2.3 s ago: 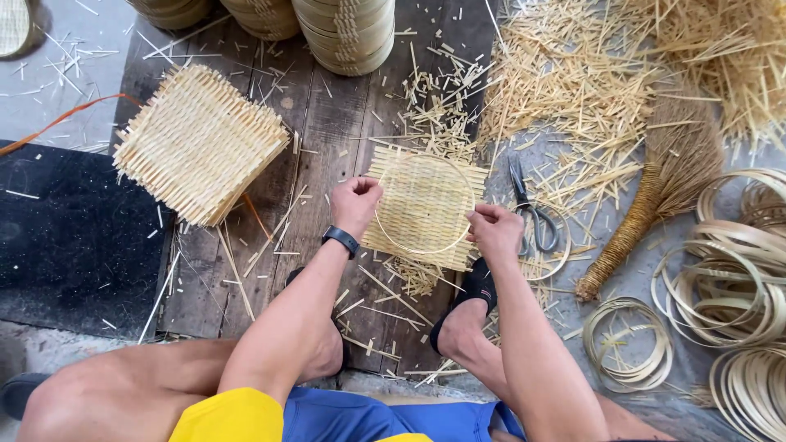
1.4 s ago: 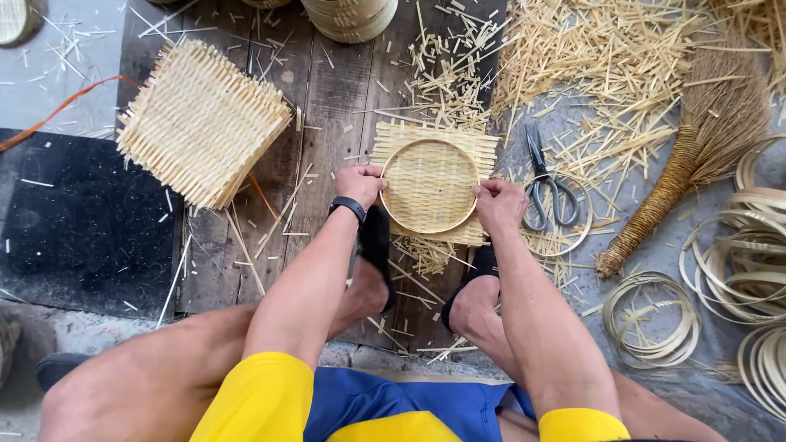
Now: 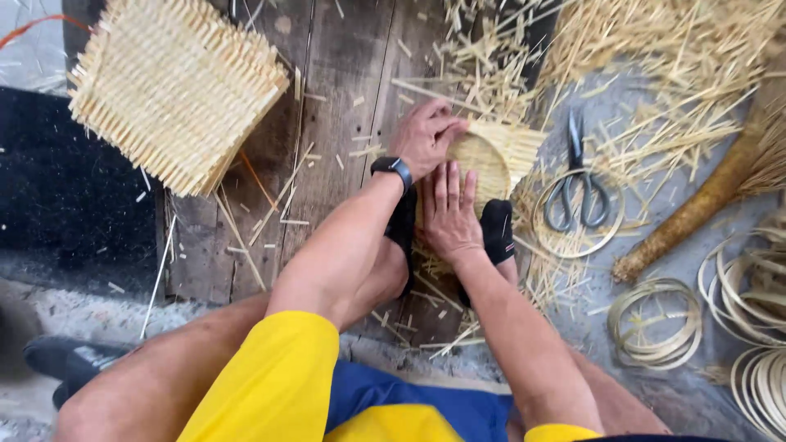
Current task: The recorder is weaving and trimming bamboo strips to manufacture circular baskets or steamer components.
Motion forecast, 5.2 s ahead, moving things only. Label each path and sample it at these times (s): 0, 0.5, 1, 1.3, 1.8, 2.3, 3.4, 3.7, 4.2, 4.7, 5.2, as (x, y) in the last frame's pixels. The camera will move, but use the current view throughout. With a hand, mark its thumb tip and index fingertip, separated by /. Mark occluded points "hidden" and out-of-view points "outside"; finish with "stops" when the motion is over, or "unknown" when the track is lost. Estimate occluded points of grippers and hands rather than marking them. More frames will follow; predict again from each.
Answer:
woven bamboo mat: (479, 172) (438, 201) (438, 186) (433, 181) (450, 178) (466, 172) (455, 191) (453, 193) (450, 199) (449, 191) (445, 194)
thin bamboo hoop: (464, 179) (438, 198) (437, 186) (432, 180) hidden hidden hidden hidden hidden hidden hidden
round dark wooden mold: hidden hidden hidden hidden (446, 181) (461, 177) (453, 190) (452, 191) stops
large metal scissors: (576, 172) (576, 172) (576, 172) (576, 172) (576, 172) (569, 182) (525, 199) (532, 196) (527, 190) (534, 194) (522, 195)
thin pale bamboo hoop: (577, 212) (577, 212) (577, 212) (577, 212) (620, 235) hidden hidden hidden hidden hidden hidden
left hand: (456, 131)/(460, 124) (440, 143)/(441, 143) (441, 129)/(429, 137) (453, 142)/(447, 118) (407, 230)/(427, 220) (474, 199)/(482, 137) (470, 222)/(461, 161) (466, 224)/(467, 163) (444, 231)/(476, 179) (462, 223)/(462, 157) (468, 220)/(458, 157)
right hand: (413, 223)/(429, 171) (459, 152)/(455, 147) (531, 138)/(531, 136) (667, 262)/(671, 256) (586, 277)/(585, 274) (555, 225)/(587, 211) (519, 221)/(541, 206) (525, 204)/(542, 201) (514, 210)/(543, 197) (514, 214)/(545, 200) (502, 218)/(532, 203)

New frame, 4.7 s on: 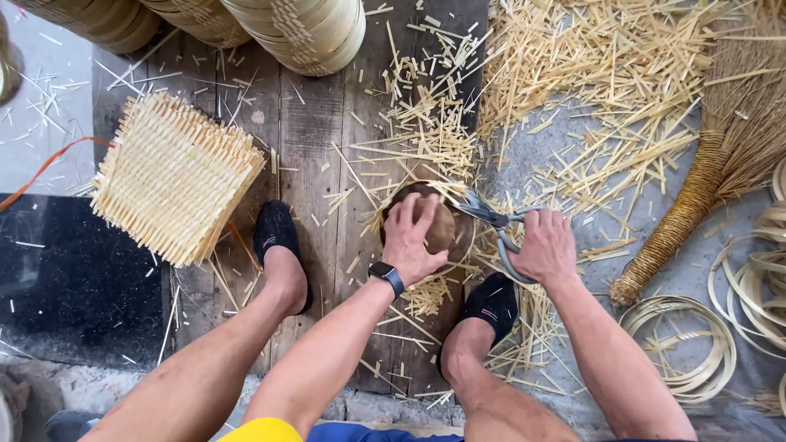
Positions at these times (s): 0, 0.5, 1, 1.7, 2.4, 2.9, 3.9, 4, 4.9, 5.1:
round dark wooden mold: (426, 226) (424, 228) (425, 230) (419, 231) (422, 229) (417, 229) (418, 227) (418, 228) (425, 232) (425, 243)
large metal scissors: (499, 220) (490, 221) (493, 225) (499, 227) (494, 220) (493, 216) (498, 217) (497, 219) (569, 213) (569, 213)
left hand: (443, 253)/(430, 192) (450, 250)/(427, 192) (449, 253)/(432, 194) (448, 257)/(427, 194) (421, 268)/(456, 217) (439, 260)/(439, 196) (419, 266)/(447, 222) (422, 265)/(448, 224) (427, 180)/(418, 172) (440, 193)/(432, 194)
right hand: (500, 238)/(530, 221) (490, 244)/(520, 225) (496, 243)/(524, 235) (507, 241)/(531, 234) (507, 229)/(526, 222) (505, 234)/(524, 224) (517, 231)/(527, 224) (504, 236)/(529, 223) (499, 240)/(512, 228) (466, 230)/(471, 226)

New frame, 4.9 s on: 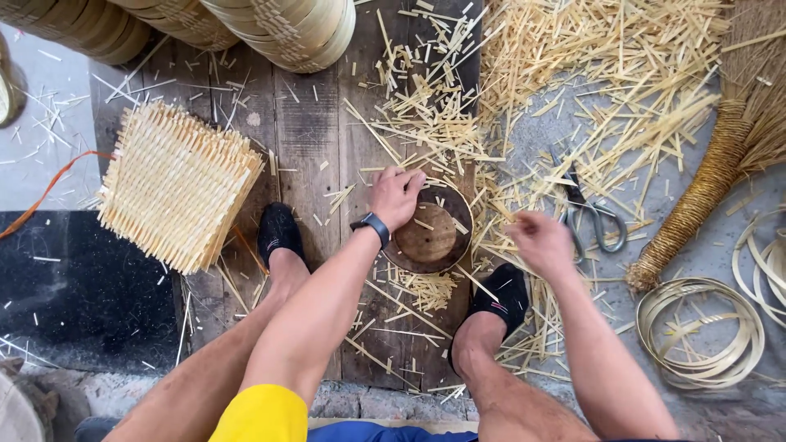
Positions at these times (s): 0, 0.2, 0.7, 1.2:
left hand: (424, 175)/(416, 167) (439, 187)/(431, 189) (398, 179)/(394, 173) (388, 224)/(380, 222)
right hand: (503, 232)/(517, 219) (468, 223)/(474, 219) (466, 241)/(470, 240) (468, 242)/(469, 245)

